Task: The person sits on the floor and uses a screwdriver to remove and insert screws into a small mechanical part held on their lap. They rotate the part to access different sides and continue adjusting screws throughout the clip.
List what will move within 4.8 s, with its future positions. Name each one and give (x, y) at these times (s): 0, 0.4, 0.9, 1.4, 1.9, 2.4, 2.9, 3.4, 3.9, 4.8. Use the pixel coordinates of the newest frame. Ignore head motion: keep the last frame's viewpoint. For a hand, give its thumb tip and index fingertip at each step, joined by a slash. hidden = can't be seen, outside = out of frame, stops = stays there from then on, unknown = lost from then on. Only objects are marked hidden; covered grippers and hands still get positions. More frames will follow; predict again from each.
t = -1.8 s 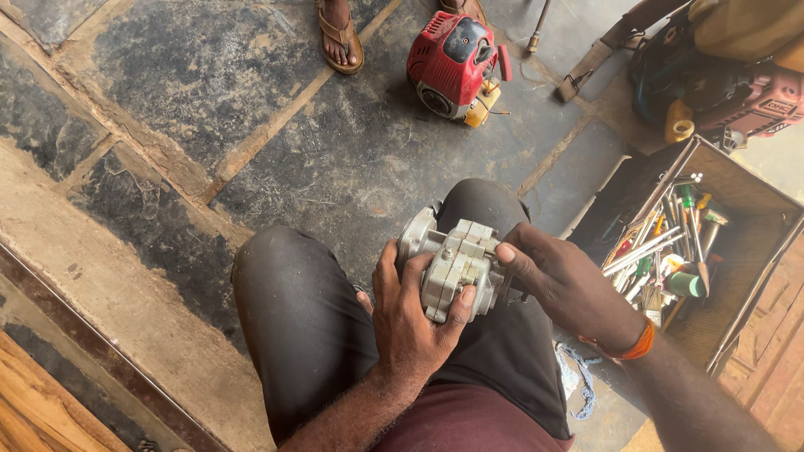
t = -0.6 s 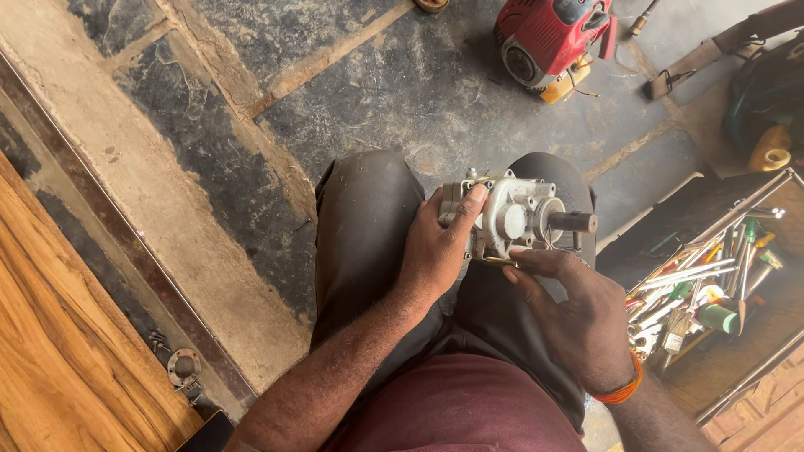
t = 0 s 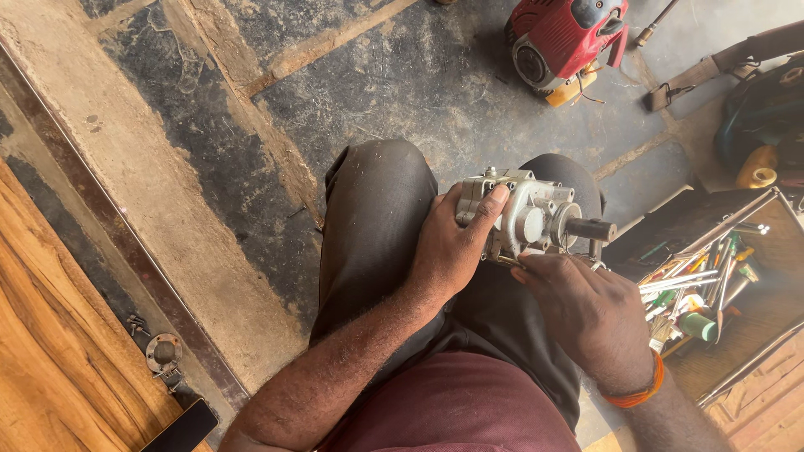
right hand: (518, 279)/(534, 264) (506, 272)/(535, 266) (507, 275)/(537, 273) (511, 278)/(530, 274) (511, 277)/(540, 281) (532, 284)/(522, 257) (510, 283)/(531, 269) (508, 283)/(531, 274) (503, 281)/(535, 272) (507, 283)/(524, 277)

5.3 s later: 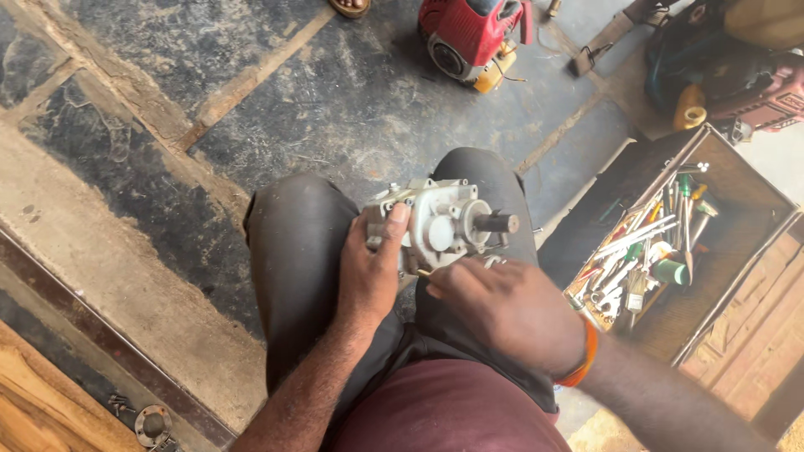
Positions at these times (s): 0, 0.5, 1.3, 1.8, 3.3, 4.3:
silver metal gearbox with shaft: (431, 226) (420, 225) (403, 229) (377, 233) (446, 224) (444, 222)
teal T-handle screwdriver: hidden hidden (521, 250) (521, 250) (514, 204) (480, 209)
small metal screw: (425, 272) (486, 250) (538, 230) hidden hidden hidden
left hand: (402, 213)/(394, 210) (388, 218)/(384, 213) (370, 219)/(376, 210) (337, 220)/(347, 207) (416, 212)/(414, 205) (412, 211)/(411, 202)
right hand: (450, 298)/(444, 281) (436, 294)/(437, 279) (540, 215)/(536, 219) (489, 270)/(483, 252) (570, 190)/(576, 185) (529, 187)/(552, 165)

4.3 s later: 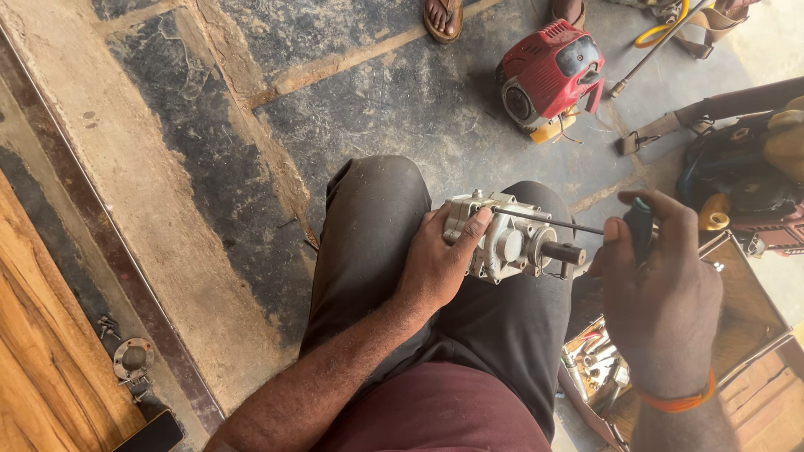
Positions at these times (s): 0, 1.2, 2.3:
silver metal gearbox with shaft: (505, 239) (505, 256) (511, 253)
teal T-handle screwdriver: (578, 227) (571, 227) (604, 243)
left hand: (486, 218)/(472, 214) (478, 225)/(487, 224) (490, 232)/(463, 233)
right hand: (614, 224)/(636, 212) (538, 274)/(596, 216) (655, 269)/(615, 227)

